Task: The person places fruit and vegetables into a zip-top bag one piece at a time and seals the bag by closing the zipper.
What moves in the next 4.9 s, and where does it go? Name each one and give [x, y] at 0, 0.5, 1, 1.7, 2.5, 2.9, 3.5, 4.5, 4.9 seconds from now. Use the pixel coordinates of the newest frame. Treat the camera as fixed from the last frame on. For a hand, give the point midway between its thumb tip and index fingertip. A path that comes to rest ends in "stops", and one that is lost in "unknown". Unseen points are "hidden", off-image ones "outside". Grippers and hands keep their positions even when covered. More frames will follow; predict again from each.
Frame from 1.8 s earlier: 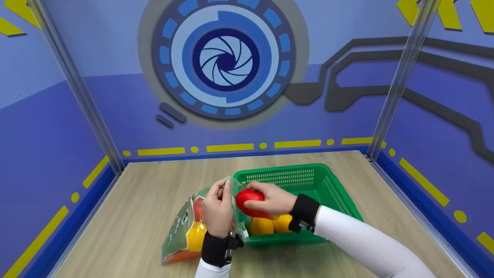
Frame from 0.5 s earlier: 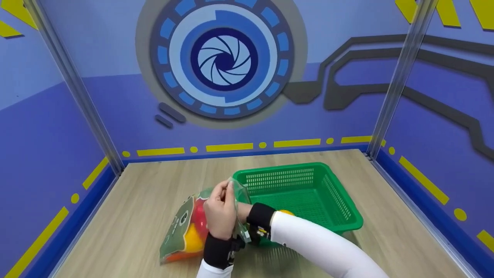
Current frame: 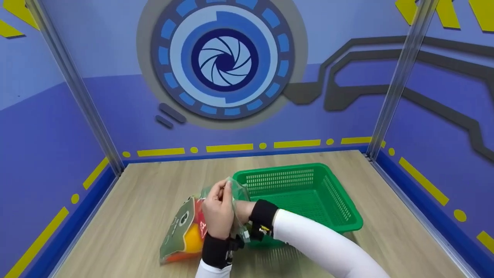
orange: [285, 221] [285, 221] [285, 221] [285, 221] [291, 216] [294, 212] [272, 198] hidden hidden

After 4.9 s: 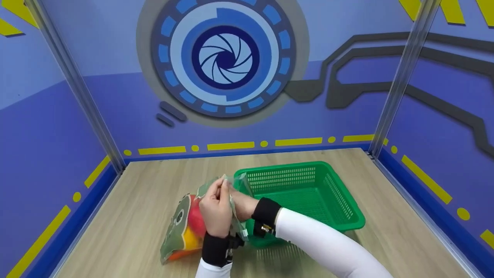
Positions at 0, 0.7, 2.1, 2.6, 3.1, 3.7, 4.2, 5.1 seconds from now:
orange: [267, 223] [267, 223] [267, 223] [272, 222] [278, 214] [258, 201] [233, 202] [222, 215]

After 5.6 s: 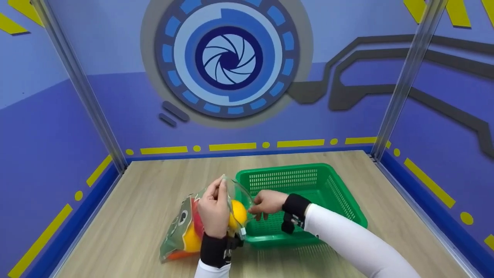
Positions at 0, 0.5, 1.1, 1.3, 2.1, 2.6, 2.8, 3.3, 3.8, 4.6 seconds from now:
clear printed zip-top bag: [199, 220] [206, 206] [200, 204] [201, 205] [202, 205] [202, 206] [203, 206] [205, 208] [206, 207] [209, 209]
red mango: [198, 222] [199, 230] [200, 216] [200, 217] [207, 219] [204, 219] [204, 219] [207, 220] stops
orange: [235, 214] [217, 203] [212, 189] [212, 190] [214, 190] [211, 191] [212, 192] [211, 193] [213, 192] [218, 191]
left hand: [228, 182] [188, 163] [167, 154] [171, 156] [203, 209] [194, 201] [193, 195] [196, 195] [197, 195] [201, 202]
right hand: [255, 216] [239, 188] [221, 161] [222, 164] [226, 164] [222, 164] [205, 174] [194, 189] [199, 179] [217, 157]

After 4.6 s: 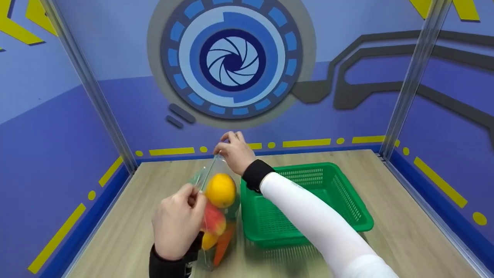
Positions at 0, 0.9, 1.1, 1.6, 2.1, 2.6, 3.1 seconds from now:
clear printed zip-top bag: [212, 207] [213, 211] [216, 210] [202, 202] [205, 194] [210, 200] hidden
orange: [221, 190] [221, 193] [223, 192] [206, 179] [203, 171] [205, 186] hidden
left hand: [203, 200] [201, 200] [207, 198] [238, 181] [222, 178] [216, 198] unknown
right hand: [221, 156] [236, 175] [235, 205] [221, 219] [227, 200] [228, 188] unknown

